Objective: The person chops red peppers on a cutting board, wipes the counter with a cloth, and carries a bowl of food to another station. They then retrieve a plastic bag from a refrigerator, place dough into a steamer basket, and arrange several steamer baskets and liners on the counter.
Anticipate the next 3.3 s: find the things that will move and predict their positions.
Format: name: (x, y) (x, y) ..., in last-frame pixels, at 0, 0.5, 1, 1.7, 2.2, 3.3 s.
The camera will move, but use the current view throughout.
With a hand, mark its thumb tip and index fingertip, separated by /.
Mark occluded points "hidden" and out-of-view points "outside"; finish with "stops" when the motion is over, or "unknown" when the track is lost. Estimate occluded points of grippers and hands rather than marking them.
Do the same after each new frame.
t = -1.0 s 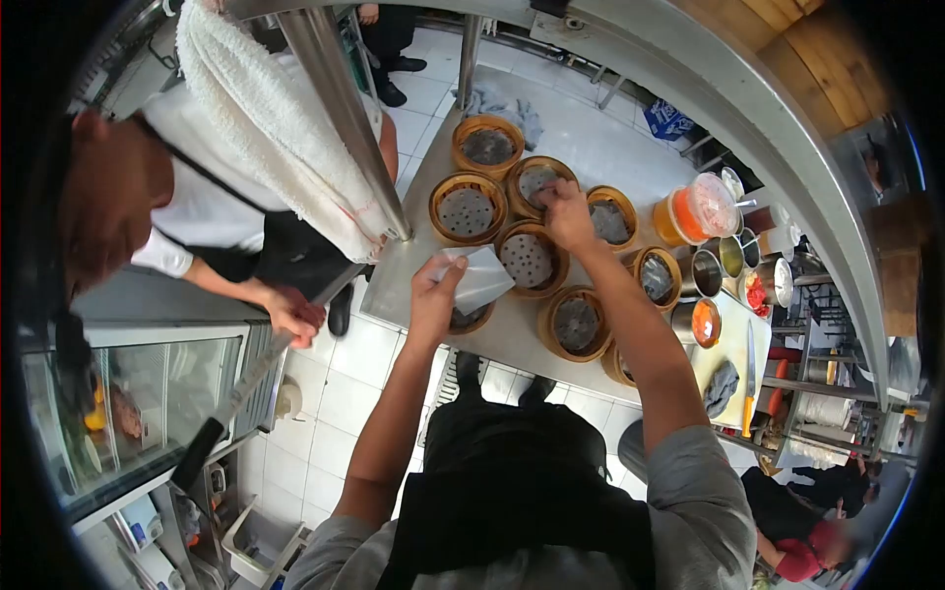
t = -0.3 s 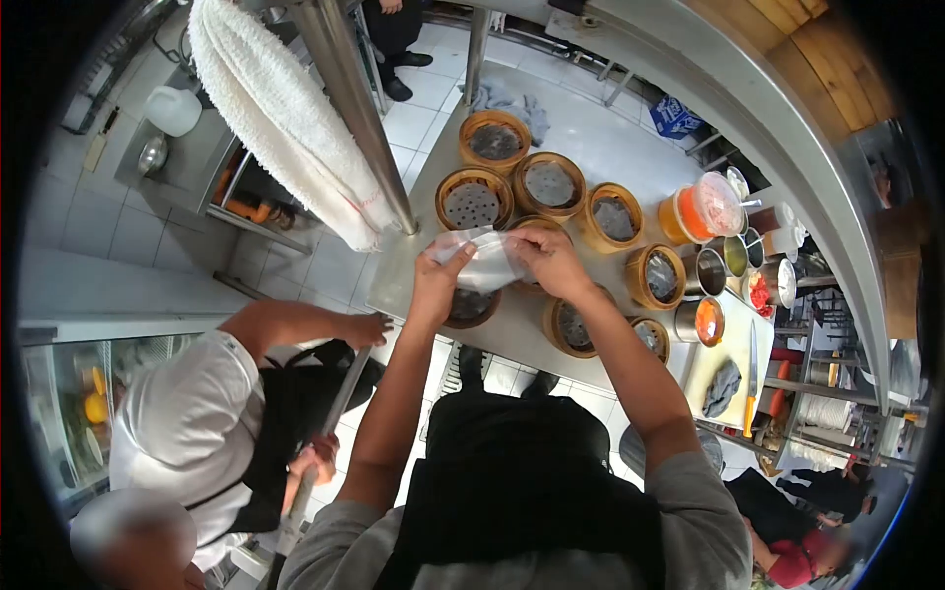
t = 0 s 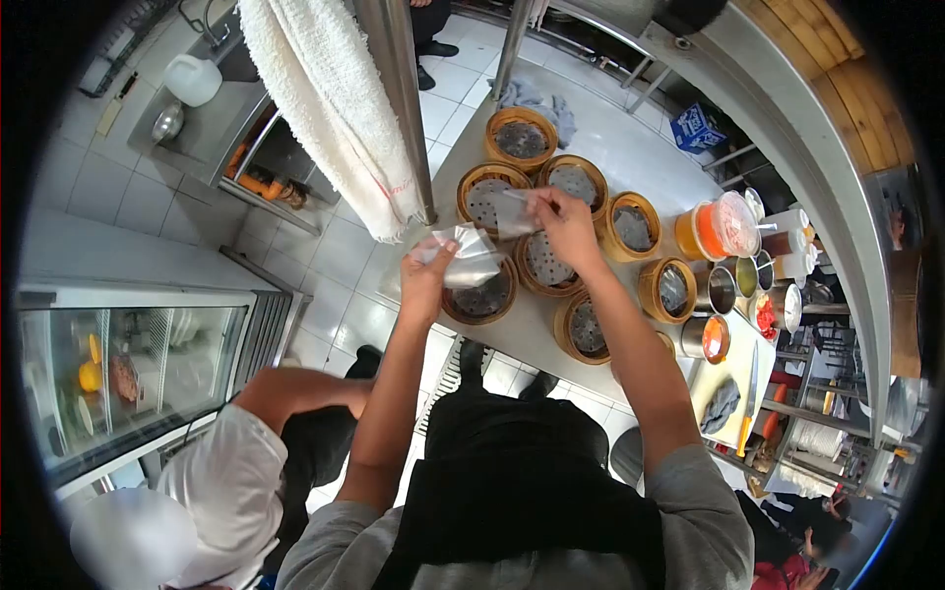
stack of clear plastic liners: (464, 257) (439, 289) (453, 270) (445, 274) (436, 287) (391, 291)
clear plastic liner: (512, 211) (490, 201) stops
left hand: (455, 240)/(455, 238) (428, 273)/(429, 273) (440, 252)/(443, 253) (437, 257)/(437, 256) (428, 270)/(429, 271) (387, 282)/(391, 282)
right hand: (534, 198)/(529, 196) (504, 189)/(506, 180) (482, 241)/(486, 235) (537, 126)/(536, 125) (526, 129)/(531, 120) (489, 275)/(491, 268)

